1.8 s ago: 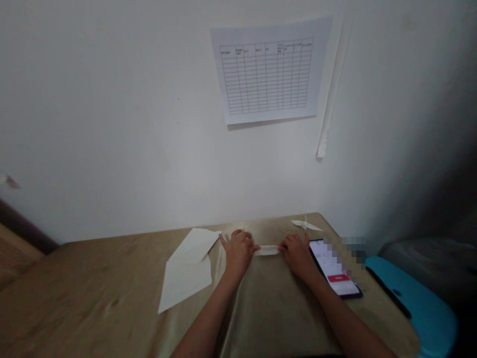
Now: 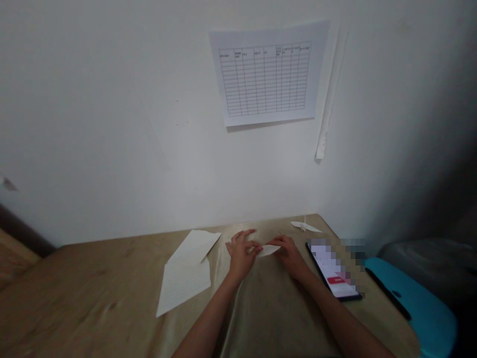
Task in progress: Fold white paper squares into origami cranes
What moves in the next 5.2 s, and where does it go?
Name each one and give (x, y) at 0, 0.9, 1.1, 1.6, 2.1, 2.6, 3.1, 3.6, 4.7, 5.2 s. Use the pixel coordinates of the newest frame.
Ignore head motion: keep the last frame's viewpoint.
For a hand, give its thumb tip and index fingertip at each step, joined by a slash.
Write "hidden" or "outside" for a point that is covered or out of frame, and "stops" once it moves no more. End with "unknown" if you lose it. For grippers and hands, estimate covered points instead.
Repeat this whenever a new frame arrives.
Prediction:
partly folded white origami paper: (267, 251) (268, 248) (269, 248) (269, 246) (270, 248) (269, 253) (268, 253) (270, 250) (272, 260) (271, 260)
left hand: (259, 248)/(261, 249) (263, 251)/(265, 249) (263, 251)/(263, 252) (267, 254)/(267, 254) (266, 256)/(266, 254) (265, 255)/(266, 255) (263, 254)/(262, 256) (265, 253)/(265, 255) (268, 260)/(265, 255) (269, 256)/(268, 254)
right hand: (277, 252)/(267, 245) (270, 250)/(271, 254) (270, 250)/(272, 253) (270, 249)/(272, 252) (274, 246)/(276, 246) (277, 244)/(278, 242) (276, 244)/(279, 243) (274, 245)/(274, 247) (275, 254)/(273, 254) (276, 253)/(270, 249)

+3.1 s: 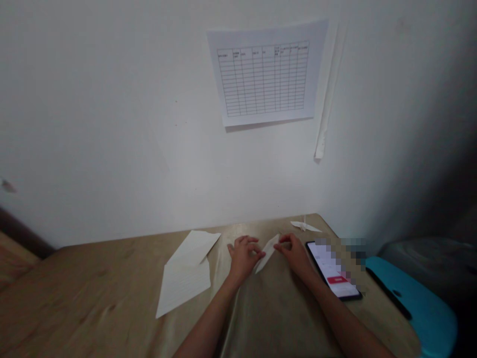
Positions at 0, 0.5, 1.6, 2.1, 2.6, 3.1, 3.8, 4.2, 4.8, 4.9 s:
left hand: (263, 254)/(262, 256) (265, 253)/(265, 255) (268, 260)/(266, 255) (269, 256)/(268, 254) (272, 268)/(269, 253) (276, 286)/(269, 251) unknown
right hand: (276, 244)/(279, 242) (274, 245)/(274, 247) (275, 254)/(273, 254) (276, 253)/(270, 249) (278, 253)/(271, 249) (277, 253)/(272, 249) (276, 262)/(271, 249) (277, 270)/(271, 250) (275, 273)/(272, 251) (276, 276)/(271, 251)

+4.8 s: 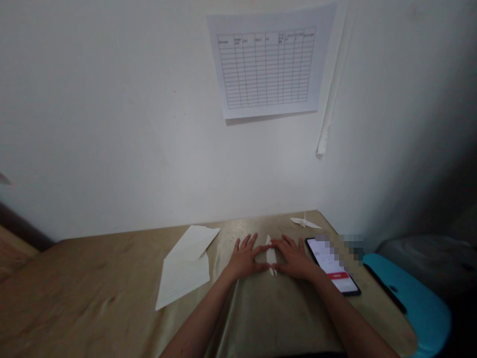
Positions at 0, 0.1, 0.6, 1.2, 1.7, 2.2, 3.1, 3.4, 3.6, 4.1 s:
partly folded white origami paper: (271, 256) (271, 256) (271, 256) (271, 256) (271, 256) (271, 256) (271, 255) (271, 255) (270, 255) (262, 245)
right hand: (273, 268)/(270, 247) (274, 271)/(270, 246) (274, 279)/(270, 248) (275, 267)/(271, 248) (274, 277)/(271, 250) (275, 256)/(272, 251) (273, 246)/(270, 237) (273, 245)/(270, 235) (273, 245)/(271, 236) (276, 243)/(275, 240)

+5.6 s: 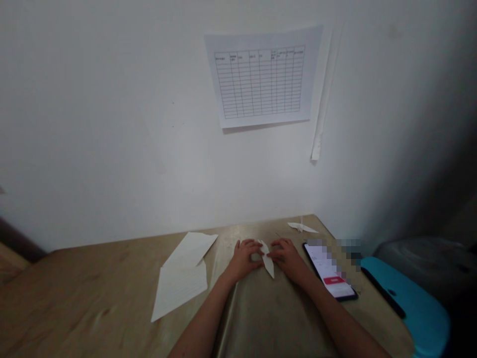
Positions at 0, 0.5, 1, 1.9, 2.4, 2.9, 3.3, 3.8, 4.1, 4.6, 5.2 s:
left hand: (264, 265)/(264, 256) (263, 261)/(265, 258) (262, 259)/(265, 258) (265, 255)/(266, 257) (265, 257)/(265, 257) (265, 256)/(264, 255) (264, 254)/(265, 253) (265, 254)/(264, 253) (266, 255)/(265, 252) (266, 255)/(267, 252) (264, 256)/(267, 246)
right hand: (274, 258)/(266, 257) (275, 259)/(266, 257) (275, 258)/(269, 255) (272, 254)/(271, 255) (272, 253)/(272, 254) (273, 253)/(273, 253) (273, 253)/(272, 255) (273, 253)/(273, 250) (273, 253)/(271, 253) (271, 253)/(270, 252) (273, 254)/(268, 246)

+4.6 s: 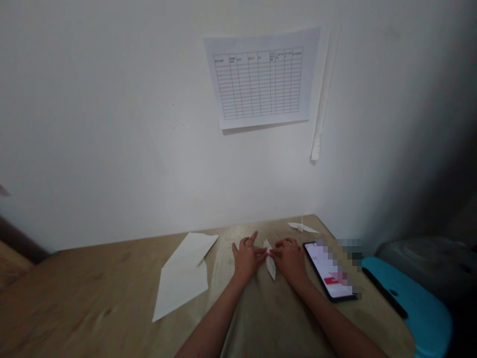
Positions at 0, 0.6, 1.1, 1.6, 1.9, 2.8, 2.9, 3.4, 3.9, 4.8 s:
left hand: (266, 255)/(267, 252) (265, 256)/(268, 246) (266, 255)/(267, 242) (266, 255)/(266, 241) (265, 257)/(267, 252) (266, 256)/(265, 242) (266, 256)/(265, 241) (266, 255)/(263, 240) (266, 255)/(260, 244) (264, 259)/(261, 248)
right hand: (272, 253)/(271, 252) (273, 254)/(269, 247) (274, 254)/(269, 244) (274, 253)/(270, 246) (274, 252)/(271, 252) (274, 254)/(269, 243) (274, 254)/(268, 242) (275, 252)/(271, 244) (275, 253)/(270, 247) (272, 255)/(273, 254)

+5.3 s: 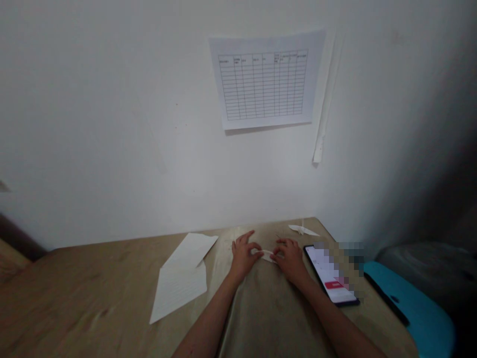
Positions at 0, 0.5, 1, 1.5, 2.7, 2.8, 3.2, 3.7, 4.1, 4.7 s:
left hand: (261, 254)/(261, 251) (260, 250)/(262, 242) (261, 250)/(260, 247) (263, 255)/(259, 245) (263, 264)/(264, 259) (263, 264)/(264, 259) (263, 261)/(264, 259) (264, 261)/(264, 259) (263, 260)/(264, 258) (263, 256)/(264, 258)

